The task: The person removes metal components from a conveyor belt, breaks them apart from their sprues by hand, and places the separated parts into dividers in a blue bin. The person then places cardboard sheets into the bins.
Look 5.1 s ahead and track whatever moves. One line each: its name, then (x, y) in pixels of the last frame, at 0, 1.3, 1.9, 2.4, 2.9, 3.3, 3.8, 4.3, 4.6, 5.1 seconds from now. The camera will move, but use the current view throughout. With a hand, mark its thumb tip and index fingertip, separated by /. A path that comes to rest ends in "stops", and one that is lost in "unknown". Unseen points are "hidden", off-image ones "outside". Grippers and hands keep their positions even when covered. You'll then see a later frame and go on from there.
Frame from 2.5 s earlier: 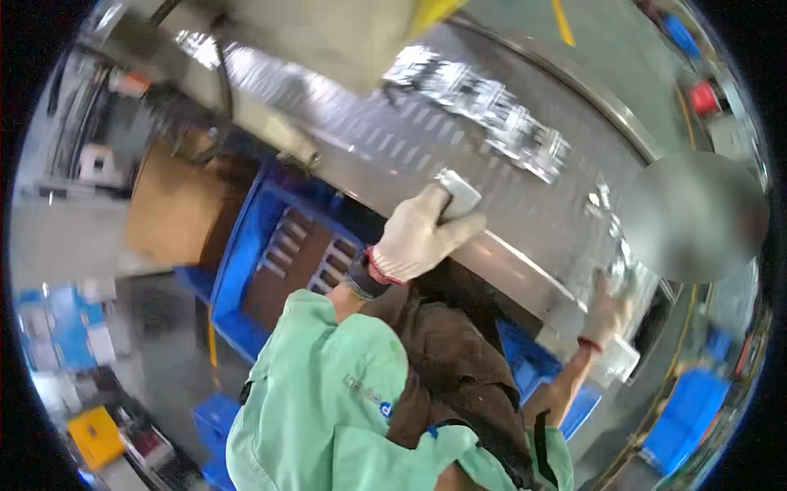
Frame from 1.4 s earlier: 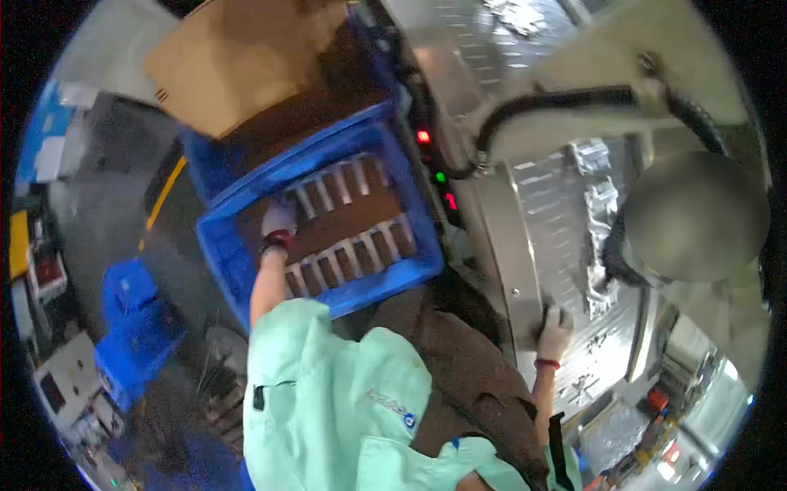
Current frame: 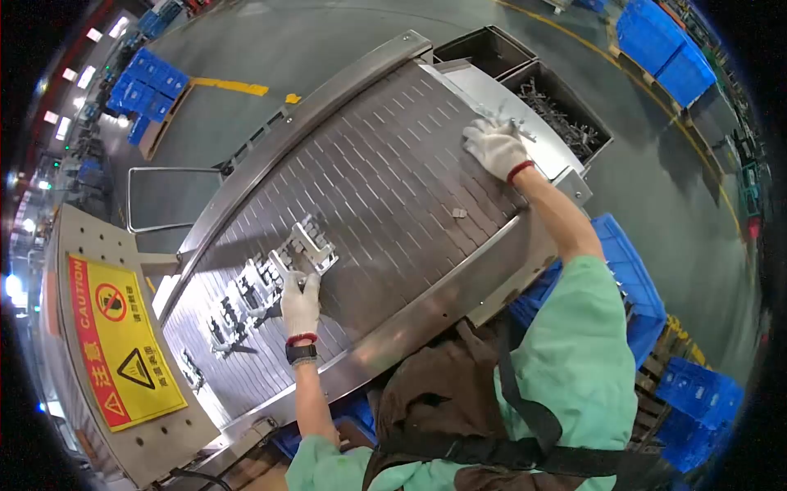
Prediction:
silver casting with branching sprue: (305, 250) (328, 249) (343, 221) (339, 226) (369, 212) (356, 209) (348, 210) (317, 299) (303, 317) (309, 368)
small silver metal part: hidden hidden hidden hidden hidden hidden hidden (335, 305) (329, 305) (498, 309)
left hand: (315, 276)/(308, 282) (315, 261)/(315, 258) (309, 241)/(323, 238) (298, 236)/(309, 236) (338, 234)/(319, 231) (346, 238)/(333, 242) (347, 244)/(332, 246) (343, 303)/(328, 294) (285, 342)/(320, 342) (300, 376)/(322, 387)
right hand: (470, 146)/(468, 132) (381, 242)/(372, 223) (379, 196)/(375, 203) (407, 193)/(414, 169) (385, 229)/(387, 229) (363, 232)/(373, 222) (360, 227)/(366, 226) (331, 336)/(338, 318) (323, 327)/(328, 322) (476, 324)/(482, 315)

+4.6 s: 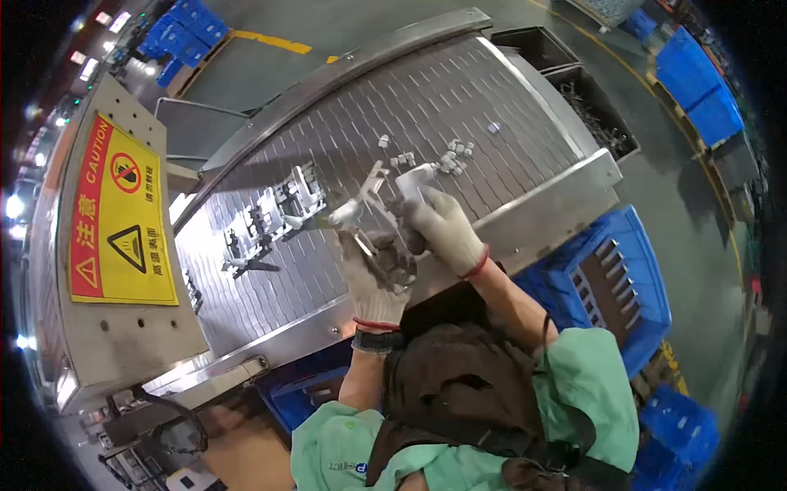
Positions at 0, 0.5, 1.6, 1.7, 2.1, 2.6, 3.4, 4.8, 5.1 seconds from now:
silver casting with branching sprue: (364, 211) (319, 271) (399, 260) (419, 265) (420, 275) (446, 285) (523, 96) stops
small silver metal part: (413, 184) (561, 233) (605, 341) (603, 344) (603, 344) (603, 344) hidden hidden hidden
small silver metal part: hidden hidden hidden hidden hidden (486, 327) (347, 450) hidden hidden
left hand: (341, 230)/(382, 236) (335, 289)/(360, 305) (498, 289)/(505, 305) (518, 289)/(513, 304) (541, 303)/(535, 295) (501, 341)/(488, 327) (348, 445)/(353, 446) (309, 373)/(305, 371) (305, 222)/(288, 223)
right hand: (402, 207)/(398, 212) (542, 243)/(539, 245) (598, 341)/(600, 347) (609, 331)/(613, 332) (579, 316)/(583, 287) (479, 321)/(479, 308) (355, 281)/(363, 265) (358, 278)/(367, 267) (377, 231)/(376, 200)

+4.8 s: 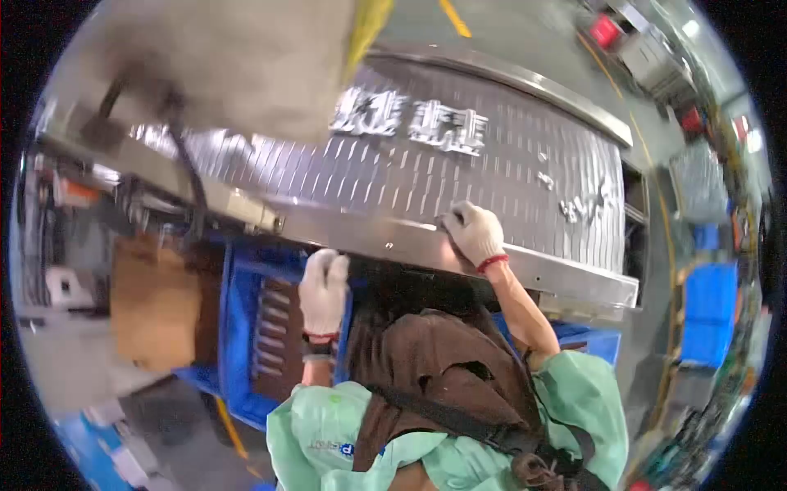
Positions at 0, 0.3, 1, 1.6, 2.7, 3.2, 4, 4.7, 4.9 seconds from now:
silver casting with branching sprue: (448, 128) (448, 128) (506, 145) (539, 171) (555, 151) (554, 153) (554, 159) (481, 213) (463, 232)
small silver metal part: hidden hidden hidden hidden hidden hidden (614, 167) (602, 279) (599, 348)
left hand: (342, 259)/(332, 254) (441, 142)/(418, 130) (515, 158)/(507, 164) (527, 146)/(513, 146) (551, 132)/(539, 126) (544, 164)/(530, 156) (553, 138)/(557, 155) (476, 216)/(491, 242) (461, 237)/(476, 263)
right hand: (447, 216)/(455, 215) (497, 195)/(502, 177) (577, 206)/(592, 187) (590, 191)/(576, 192) (575, 171)/(578, 156) (577, 167)/(566, 166) (585, 183)/(576, 173) (572, 276)/(568, 277) (581, 343)/(580, 344)

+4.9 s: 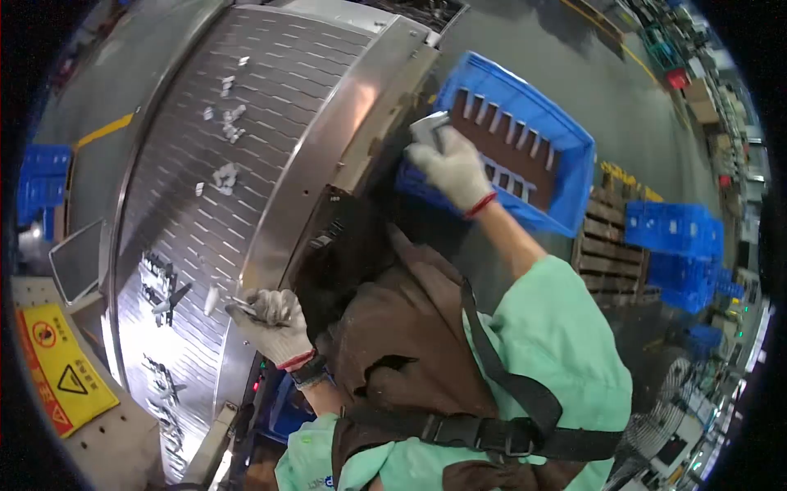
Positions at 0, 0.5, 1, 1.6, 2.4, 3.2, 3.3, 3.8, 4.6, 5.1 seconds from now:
silver casting with branching sprue: (224, 297) (260, 265) (298, 242) (310, 244) (335, 258) (235, 108) (258, 99) stops
small silver metal part: (429, 130) (546, 188) (528, 205) (541, 194) (553, 192) hidden hidden hidden hidden hidden
small silver metal part: hidden hidden hidden hidden (386, 252) (331, 458) (365, 445) (387, 437) (337, 480) hidden
left hand: (226, 303)/(250, 298) (296, 262)/(317, 260) (355, 224)/(383, 229) (362, 228)/(398, 229) (373, 262)/(363, 254) (329, 430)/(337, 427) (362, 427)/(366, 424) (384, 430)/(383, 432) (258, 413)/(257, 412) (148, 274)/(152, 282)
right hand: (415, 150)/(424, 141) (536, 191)/(538, 196) (519, 213)/(519, 214) (516, 197)/(524, 206) (383, 240)/(374, 224) (209, 276)/(197, 237) (238, 312)/(231, 289) (230, 316)/(226, 296) (228, 324)/(222, 308) (214, 176)/(205, 166)

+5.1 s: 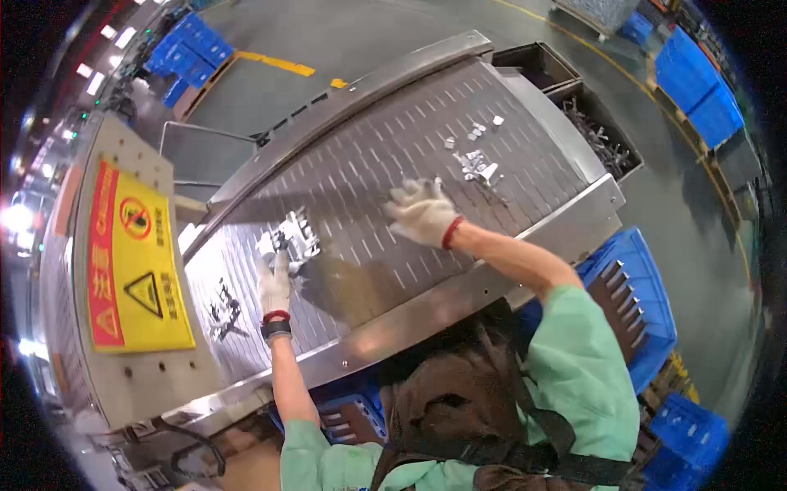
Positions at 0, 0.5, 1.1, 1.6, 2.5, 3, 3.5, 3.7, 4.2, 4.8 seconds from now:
silver casting with branching sprue: (484, 174) (565, 139) hidden hidden hidden hidden hidden hidden hidden hidden
silver casting with branching sprue: (290, 242) (293, 239) (300, 248) (323, 248) (360, 228) (375, 209) (395, 195) (392, 198) (373, 205) (367, 204)
left hand: (283, 255)/(276, 258) (287, 253)/(290, 257) (304, 265)/(300, 266) (318, 258)/(329, 262) (322, 244)/(331, 244) (351, 225)/(352, 226) (361, 207)/(356, 203) (358, 208)/(353, 208) (373, 220)/(354, 217) (327, 203)/(353, 195)
right hand: (402, 225)/(397, 209) (492, 144)/(494, 128) (462, 172)/(464, 167) (482, 158)/(488, 138) (397, 194)/(389, 207) (409, 178)/(403, 191) (409, 206)/(404, 208) (401, 217)/(404, 218) (375, 230)/(377, 219) (384, 205)/(387, 205)

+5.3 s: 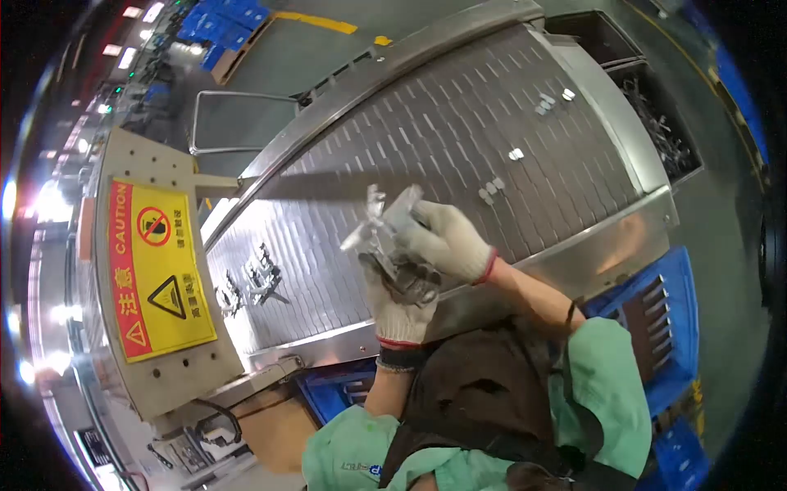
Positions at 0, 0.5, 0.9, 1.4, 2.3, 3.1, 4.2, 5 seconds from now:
silver casting with branching sprue: (375, 231) (362, 258) (351, 248) (340, 266) (526, 276) (504, 227) (523, 105) (523, 105)
small silver metal part: (403, 209) (543, 285) (615, 368) (634, 315) hidden hidden hidden hidden
small silver metal part: hidden hidden hidden hidden (541, 375) (415, 394) (358, 384) hidden
left hand: (374, 258)/(397, 243) (375, 301)/(405, 317) (370, 312)/(396, 324) (375, 316)/(404, 324) (557, 382)/(554, 361) (431, 405)/(425, 388) (363, 387)/(359, 384) (300, 372)/(299, 368)
right hand: (398, 231)/(399, 227) (520, 301)/(532, 293) (597, 375)/(606, 372) (633, 324)/(636, 319) (562, 389)/(581, 354) (453, 370)/(447, 358) (386, 298)/(385, 277) (352, 324)/(348, 308)

